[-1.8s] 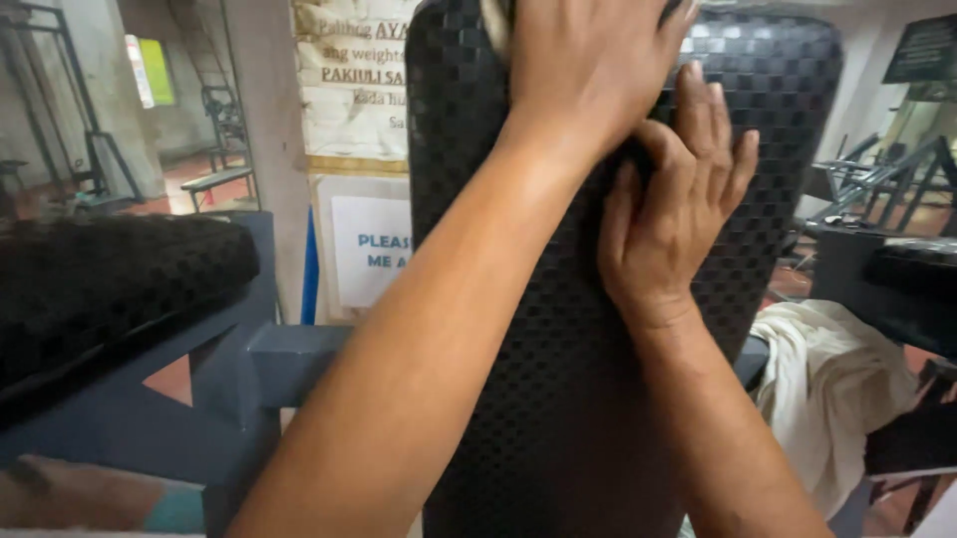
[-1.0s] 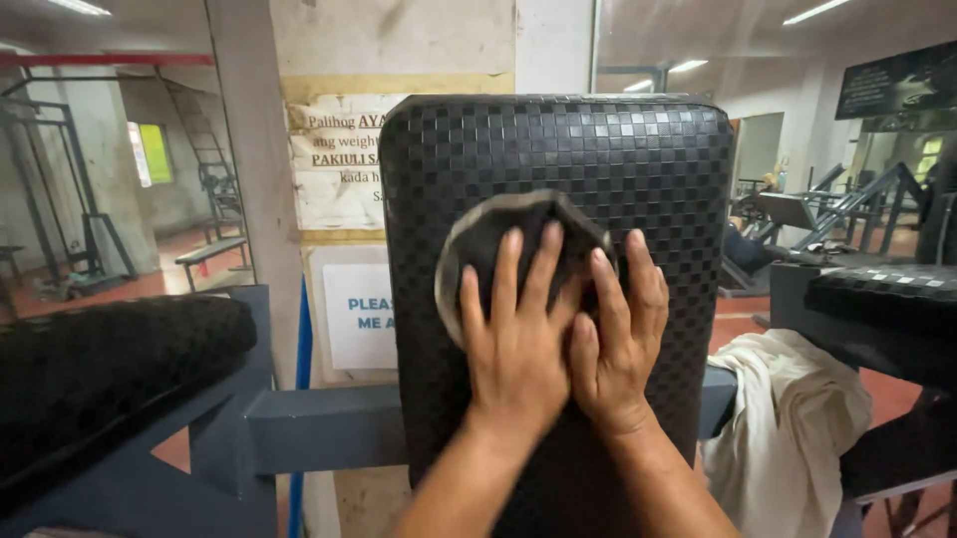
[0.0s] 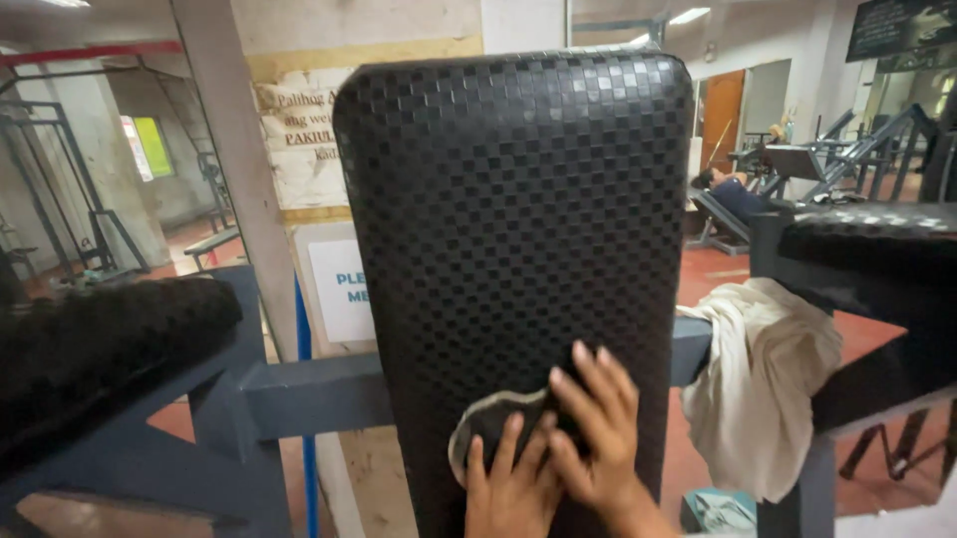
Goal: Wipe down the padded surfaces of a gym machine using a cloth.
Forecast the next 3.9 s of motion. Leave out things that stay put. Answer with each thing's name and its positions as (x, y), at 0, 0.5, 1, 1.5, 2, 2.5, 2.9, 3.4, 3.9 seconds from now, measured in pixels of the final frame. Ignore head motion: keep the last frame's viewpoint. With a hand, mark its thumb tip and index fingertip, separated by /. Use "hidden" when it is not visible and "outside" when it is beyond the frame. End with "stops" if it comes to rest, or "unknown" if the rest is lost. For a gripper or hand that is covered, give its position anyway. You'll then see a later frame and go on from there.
round dark cleaning cloth with pale trim: (508, 436) (582, 267) (611, 190) (619, 224) (634, 376) (653, 343) (656, 297) (664, 308) (664, 332)
left hand: (561, 475)/(562, 432) (635, 318)/(652, 265) (668, 232)/(672, 177) (587, 257)/(600, 223) (617, 345)/(593, 288) (606, 350)/(581, 299) (597, 374)/(582, 324) (588, 388)/(576, 335) (584, 400)/(577, 347)
right hand: (555, 428)/(565, 374) (574, 380)/(582, 326) (604, 276)/(628, 217) (590, 263)/(637, 189) (626, 402)/(653, 349) (658, 367)/(663, 328) (639, 304)/(647, 297) (638, 309)/(646, 311) (644, 353)/(643, 317)

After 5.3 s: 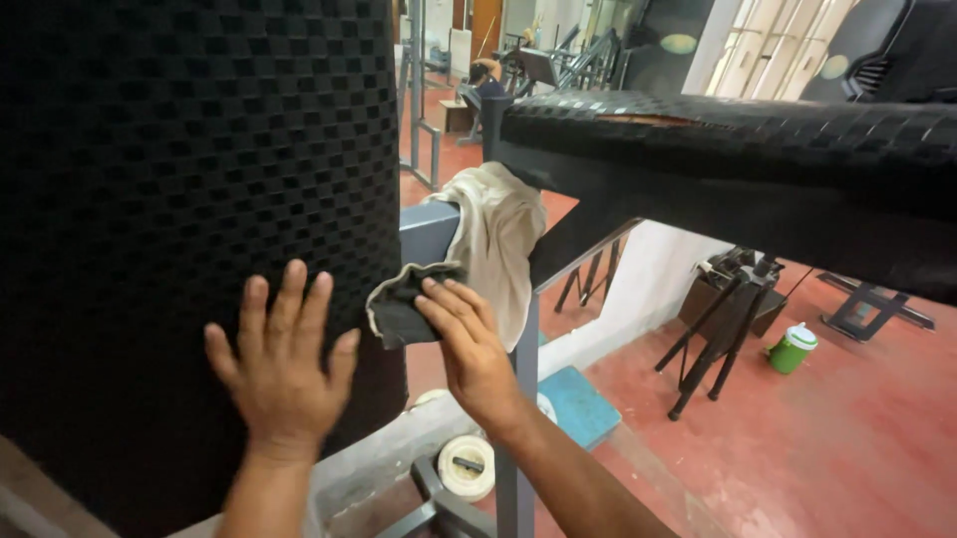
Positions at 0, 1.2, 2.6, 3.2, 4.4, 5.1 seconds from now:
round dark cleaning cloth with pale trim: (414, 303) (836, 232) outside outside (832, 146) (747, 132)
left hand: (354, 330)/(328, 277) (803, 294)/(757, 200) (875, 238)/(948, 159) (913, 181)/(897, 143) (743, 172)/(723, 111) (697, 167)/(667, 101)
right hand: (440, 330)/(420, 297) (814, 297)/(812, 235) (919, 281)/outside (955, 160)/outside (752, 186)/(769, 120) (698, 159)/(704, 101)

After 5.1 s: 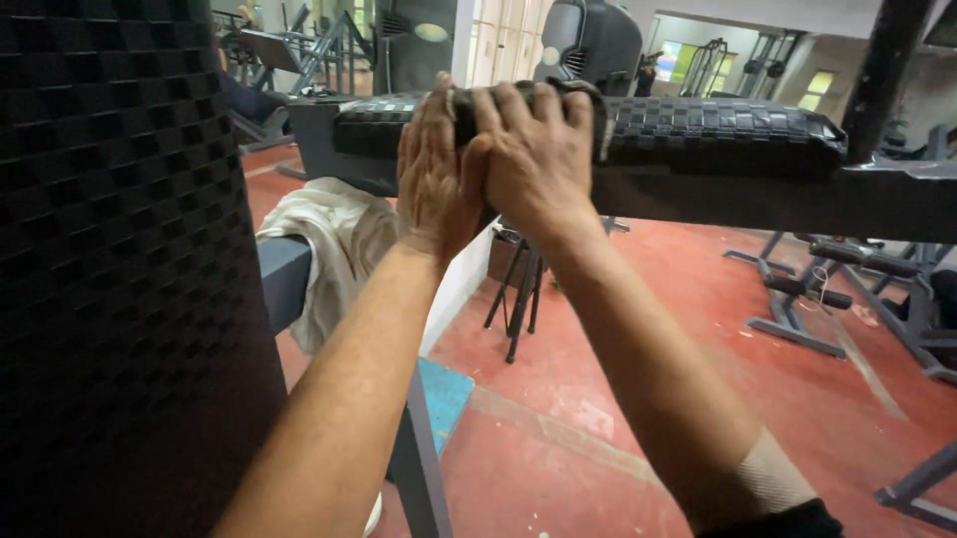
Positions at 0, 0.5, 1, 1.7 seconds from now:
round dark cleaning cloth with pale trim: (526, 114) (515, 112) (534, 120) (622, 180)
left hand: (494, 150)/(451, 88) (472, 135)/(433, 72) (470, 141)/(449, 93) (515, 206)/(482, 139)
right hand: (492, 142)/(485, 86) (475, 139)/(465, 76) (492, 136)/(488, 97) (600, 218)/(577, 163)

